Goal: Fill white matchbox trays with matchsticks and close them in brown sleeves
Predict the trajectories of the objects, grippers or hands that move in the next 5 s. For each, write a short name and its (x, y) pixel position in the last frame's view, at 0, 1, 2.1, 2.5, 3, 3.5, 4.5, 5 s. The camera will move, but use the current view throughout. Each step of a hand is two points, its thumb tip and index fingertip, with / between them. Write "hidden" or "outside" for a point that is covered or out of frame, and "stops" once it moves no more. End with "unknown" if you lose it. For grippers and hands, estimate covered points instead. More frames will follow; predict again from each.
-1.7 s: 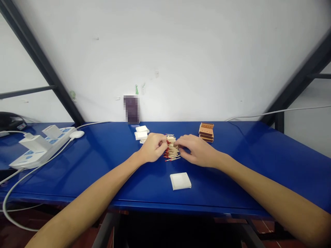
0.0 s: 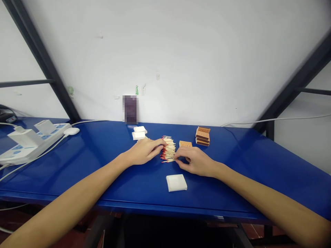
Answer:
left hand: (162, 147)/(166, 147) (158, 147)/(166, 153) (161, 160)/(170, 163) (161, 161)/(168, 162) (159, 160)/(169, 162) (164, 162)/(168, 163) (167, 163)/(169, 165) (163, 162)/(169, 164)

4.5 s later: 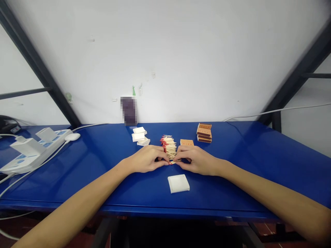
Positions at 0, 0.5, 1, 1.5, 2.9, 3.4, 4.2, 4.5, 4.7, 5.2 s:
left hand: (168, 164)/(171, 165) (164, 162)/(170, 164) (163, 162)/(169, 164) (163, 162)/(169, 165) (166, 162)/(171, 165) (163, 158)/(168, 159) (163, 160)/(167, 162) (164, 159)/(167, 161) (164, 159)/(166, 161) (165, 157)/(166, 158)
right hand: (178, 163)/(173, 165) (179, 162)/(175, 165) (178, 163)/(173, 165) (179, 165)/(174, 167) (178, 164)/(172, 164) (178, 165)/(173, 165) (177, 170)/(177, 171) (176, 163)/(174, 165) (176, 160)/(173, 161) (178, 157)/(175, 158)

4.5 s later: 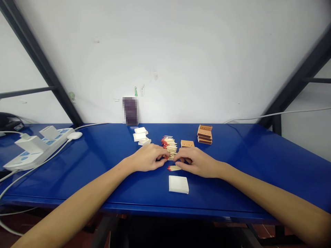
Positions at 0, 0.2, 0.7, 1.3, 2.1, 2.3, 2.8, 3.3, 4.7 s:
left hand: (165, 160)/(168, 161) (165, 159)/(166, 161) (166, 157)/(167, 158) (165, 154)/(166, 154) (162, 155)/(166, 156) (162, 156)/(167, 156) (162, 156)/(168, 156) (162, 156)/(168, 157) (164, 154)/(165, 153)
right hand: (177, 163)/(174, 165) (177, 160)/(173, 162) (178, 158)/(176, 158) (179, 153)/(176, 154) (178, 155)/(178, 156) (178, 155)/(177, 155) (177, 156)/(173, 156) (178, 155)/(177, 156) (178, 153)/(178, 156)

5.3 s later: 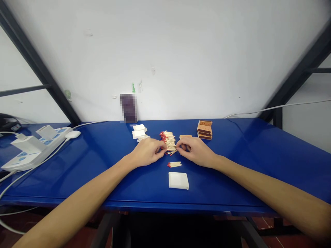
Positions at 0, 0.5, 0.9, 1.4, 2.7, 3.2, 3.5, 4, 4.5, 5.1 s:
small bunch of red-tipped matchsticks: (172, 152) (172, 155) (172, 155) (172, 155) (173, 156) (173, 158) stops
left hand: (165, 151)/(165, 152) (166, 156)/(168, 155) (165, 156)/(168, 157) (165, 156)/(168, 157) (162, 155)/(167, 157) (164, 156)/(169, 159) (162, 158)/(170, 161) (162, 156)/(167, 159) (162, 152)/(167, 148) (162, 151)/(166, 151)
right hand: (179, 149)/(178, 151) (180, 154)/(175, 154) (179, 154)/(175, 156) (178, 155)/(175, 156) (181, 153)/(177, 156) (179, 155)/(176, 158) (180, 156)/(177, 161) (180, 155)/(177, 159) (178, 151)/(174, 149) (175, 150)/(172, 150)

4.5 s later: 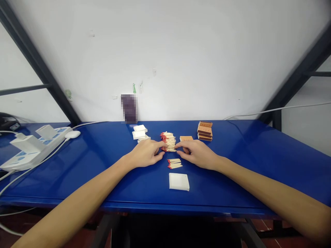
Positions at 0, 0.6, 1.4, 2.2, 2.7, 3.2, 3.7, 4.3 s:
right hand: (179, 152)/(175, 150) (175, 151)/(172, 151) (176, 150)/(175, 153) (176, 151)/(174, 152) (178, 150)/(178, 153) (179, 154)/(179, 157) (179, 155)/(177, 155) (180, 153)/(176, 154)

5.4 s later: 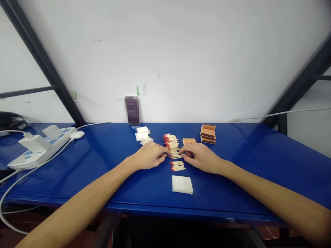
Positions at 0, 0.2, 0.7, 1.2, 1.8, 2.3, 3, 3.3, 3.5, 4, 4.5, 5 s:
right hand: (183, 155)/(180, 156) (184, 155)/(181, 156) (182, 155)/(179, 156) (183, 156)/(181, 159) (183, 159)/(182, 163) (185, 155)/(176, 155) (185, 156)/(175, 153) (184, 156)/(176, 154) (184, 156)/(176, 155) (183, 156)/(175, 156) (184, 156)/(176, 156) (184, 155)/(173, 152)

